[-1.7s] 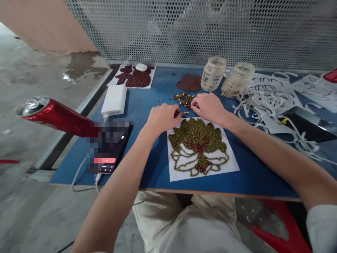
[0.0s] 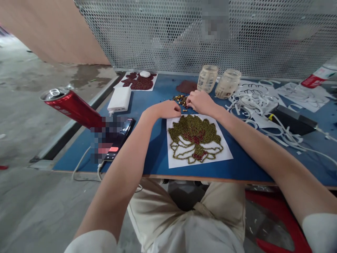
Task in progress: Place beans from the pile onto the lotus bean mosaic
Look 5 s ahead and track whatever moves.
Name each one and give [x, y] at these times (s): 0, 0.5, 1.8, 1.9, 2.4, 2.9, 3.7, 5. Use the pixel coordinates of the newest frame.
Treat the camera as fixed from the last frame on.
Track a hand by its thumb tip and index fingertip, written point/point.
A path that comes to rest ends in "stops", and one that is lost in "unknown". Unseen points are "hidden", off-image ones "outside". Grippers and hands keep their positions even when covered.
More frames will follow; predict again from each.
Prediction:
small red bean: [187, 104] [188, 97] [202, 157] [201, 158] hidden hidden hidden hidden
small red bean: hidden hidden hidden hidden hidden hidden [201, 107] [201, 157]
right hand: [189, 103]/[188, 105] [190, 97]/[188, 100] [199, 158]/[204, 157] [198, 160]/[204, 159] [199, 152]/[205, 152] [208, 110]/[208, 112] [202, 109]/[201, 110] [198, 160]/[205, 157]

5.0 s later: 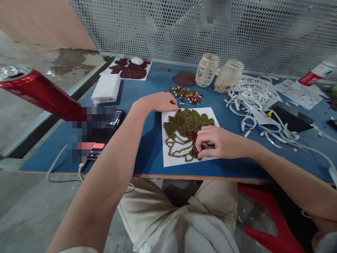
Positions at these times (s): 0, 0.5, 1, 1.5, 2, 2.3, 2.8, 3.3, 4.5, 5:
small red bean: hidden hidden hidden [196, 103] [198, 105] [203, 152] [202, 152] [199, 153] hidden hidden
right hand: [195, 158]/[203, 155] [197, 157]/[203, 155] [204, 122]/[208, 125] [197, 106]/[196, 105] [199, 108]/[199, 109] [203, 150]/[206, 154] [201, 151]/[203, 154] [197, 156]/[202, 154] [198, 104]/[199, 105] [199, 100]/[199, 103]

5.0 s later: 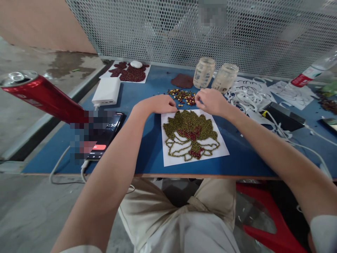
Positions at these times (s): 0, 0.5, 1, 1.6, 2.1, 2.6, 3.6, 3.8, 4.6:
small red bean: [196, 100] [201, 152] [201, 151] hidden hidden hidden hidden hidden hidden
small red bean: hidden hidden hidden hidden [199, 104] [200, 100] [200, 150] stops
right hand: [197, 102]/[197, 104] [200, 150]/[205, 155] [200, 152]/[203, 152] [199, 144]/[205, 143] [200, 106]/[200, 105] [201, 102]/[200, 103] [198, 151]/[202, 151] [198, 152]/[201, 151] [198, 152]/[203, 147]

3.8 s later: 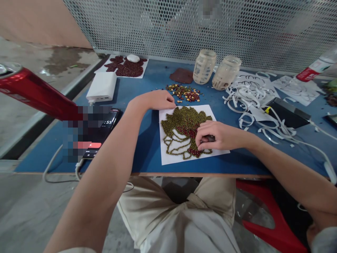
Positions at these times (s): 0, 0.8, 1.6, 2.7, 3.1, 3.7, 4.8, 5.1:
small red bean: hidden hidden hidden hidden hidden [194, 99] [203, 99] [201, 100]
left hand: [172, 110]/[169, 111] [172, 110]/[168, 111] [172, 109]/[170, 111] [172, 109]/[168, 111] [172, 109]/[168, 112] [173, 109]/[170, 112] [176, 94]/[157, 81] [161, 97]/[139, 83]
right hand: [197, 150]/[200, 149] [197, 150]/[202, 145] [199, 147]/[204, 152] [204, 153]/[211, 160] [205, 138]/[205, 142] [195, 101]/[193, 102] [204, 100]/[203, 102] [202, 103]/[202, 103]

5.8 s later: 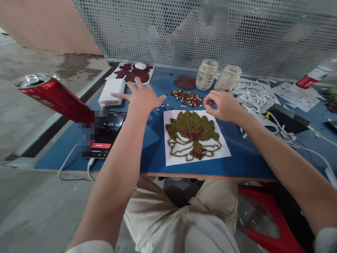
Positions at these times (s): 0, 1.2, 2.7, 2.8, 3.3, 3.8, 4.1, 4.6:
small red bean: [205, 105] [201, 151] hidden hidden hidden hidden hidden hidden
left hand: [167, 96]/[149, 85] [191, 109]/[183, 115] [184, 117]/[176, 119] [183, 117]/[175, 118] [180, 115]/[173, 117] [178, 116]/[173, 118] [181, 113]/[173, 117] [177, 99]/[176, 100]
right hand: [206, 107]/[206, 108] [199, 152]/[204, 151] [201, 151]/[205, 141] [202, 142]/[205, 136] [202, 151]/[204, 152] [204, 149]/[210, 152] [207, 150]/[213, 153] [223, 100]/[228, 105]

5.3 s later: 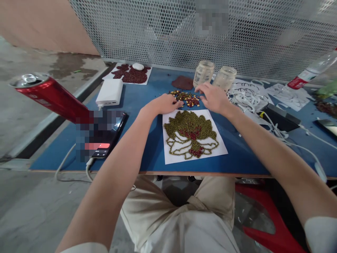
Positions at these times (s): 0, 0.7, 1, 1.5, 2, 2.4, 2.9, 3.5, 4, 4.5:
small red bean: hidden hidden [191, 102] [195, 99] [203, 146] [200, 149] stops
left hand: [183, 104]/[174, 113] [185, 102]/[172, 112] [188, 104]/[170, 110] [188, 103]/[171, 112] [189, 102]/[170, 108] stops
right hand: [200, 97]/[195, 95] [194, 103]/[193, 104] [193, 104]/[192, 105] [196, 102]/[194, 103] [203, 146]/[206, 148] [200, 149]/[206, 149] [199, 148]/[204, 147] [200, 150]/[201, 146] [198, 150]/[200, 144] [198, 151]/[201, 143]

